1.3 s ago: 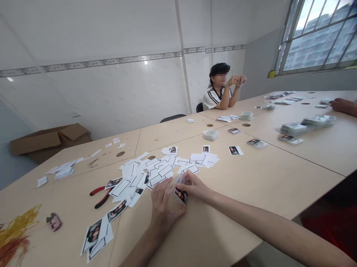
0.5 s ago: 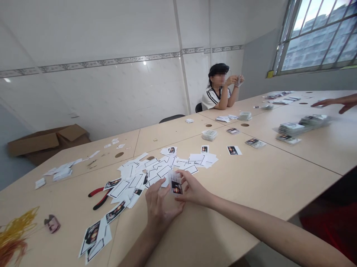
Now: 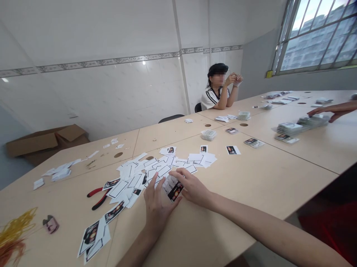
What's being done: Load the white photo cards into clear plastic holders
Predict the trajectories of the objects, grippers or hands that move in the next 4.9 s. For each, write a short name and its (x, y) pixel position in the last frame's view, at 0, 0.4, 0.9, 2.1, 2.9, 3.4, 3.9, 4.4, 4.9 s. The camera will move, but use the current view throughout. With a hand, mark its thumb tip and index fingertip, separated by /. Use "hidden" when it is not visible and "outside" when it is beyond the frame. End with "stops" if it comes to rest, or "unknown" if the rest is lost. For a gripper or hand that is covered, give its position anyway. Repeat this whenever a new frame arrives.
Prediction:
clear plastic holder with photo card: (172, 188) (171, 186) (173, 191) (173, 192) (173, 190) (173, 191) (173, 190) (170, 190) (178, 182)
left hand: (177, 195)/(165, 179) (176, 194)/(163, 181) (176, 196)/(166, 185) (179, 197)/(165, 184) (178, 196)/(164, 183) (179, 198)/(165, 184) (178, 196)/(164, 183) (177, 197)/(158, 183) (175, 194)/(165, 188)
right hand: (188, 188)/(168, 175) (174, 197)/(171, 172) (171, 196)/(175, 190) (180, 176)/(185, 188) (173, 188)/(176, 189) (178, 179)/(183, 189) (172, 191)/(173, 185) (180, 174)/(176, 181) (181, 173)/(181, 173)

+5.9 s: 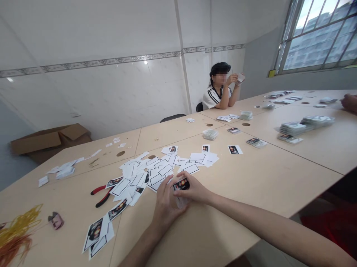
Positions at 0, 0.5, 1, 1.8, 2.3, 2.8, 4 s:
clear plastic holder with photo card: (181, 191) (177, 189) (178, 192) (170, 187) (214, 148) (254, 138) (257, 141)
left hand: (186, 201)/(178, 181) (182, 197)/(170, 181) (184, 200)/(175, 183) (178, 193)/(165, 180) (181, 199)/(173, 177) (175, 194)/(173, 181) (173, 194)/(173, 182)
right hand: (175, 196)/(177, 179) (181, 175)/(178, 177) (180, 177)/(180, 186) (174, 190)/(171, 176) (209, 155)/(211, 138) (247, 142)/(250, 136) (227, 152)/(229, 147)

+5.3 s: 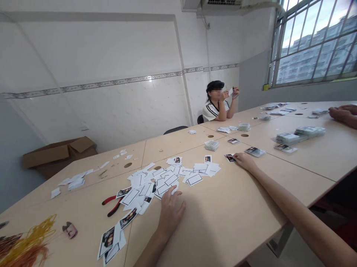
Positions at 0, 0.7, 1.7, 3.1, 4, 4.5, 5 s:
photo card: (230, 158) (175, 203) (177, 184) (178, 187) stops
left hand: (182, 202)/(183, 195) (171, 193)/(171, 192) (180, 197)/(178, 196) (180, 199)/(183, 199) stops
right hand: (235, 157)/(234, 159) (180, 204)/(177, 207) (185, 191)/(185, 187) (183, 196)/(183, 194) stops

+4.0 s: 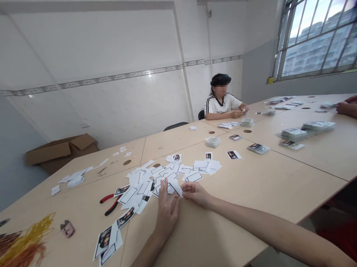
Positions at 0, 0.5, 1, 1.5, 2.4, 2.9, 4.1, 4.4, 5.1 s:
photo card: (175, 188) (174, 188) (174, 189) (175, 189) (174, 191) (174, 192) (178, 191) (179, 193) (182, 195)
right hand: (181, 195)/(180, 192) (182, 194)/(181, 192) (182, 196)/(180, 193) (184, 198)/(181, 196) (184, 190)/(182, 185) (184, 190)/(183, 185) (187, 184)/(188, 177) (188, 183)/(188, 176) (190, 180)/(191, 174)

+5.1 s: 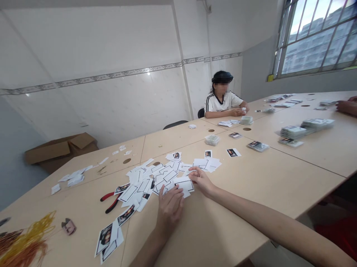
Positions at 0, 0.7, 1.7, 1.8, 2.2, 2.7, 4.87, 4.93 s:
white card backing with black outline: (185, 184) (186, 180) (191, 165) (189, 170) stops
clear plastic holder: hidden hidden hidden hidden hidden (212, 140) (187, 191) (186, 191)
right hand: (189, 178)/(190, 171) (191, 173)/(192, 168) (199, 165)/(201, 161) (197, 167)/(199, 160) (198, 167)/(196, 159) (215, 140)/(215, 137) (193, 211)/(191, 207) (192, 211)/(189, 206)

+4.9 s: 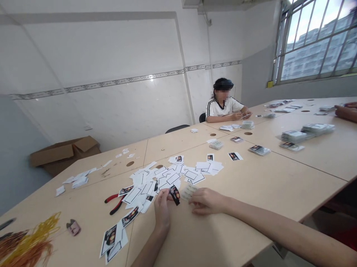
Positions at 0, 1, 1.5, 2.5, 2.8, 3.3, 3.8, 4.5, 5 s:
photo card: hidden (192, 186) (192, 184) (198, 184) (199, 185) (198, 185) (198, 183) (199, 185) (198, 188)
clear plastic holder: (189, 193) (190, 196) (189, 194) (192, 199) (193, 200) (194, 201) stops
right hand: (195, 213)/(192, 207) (195, 185)/(193, 184) (194, 184)/(195, 184) (197, 185)/(201, 184) stops

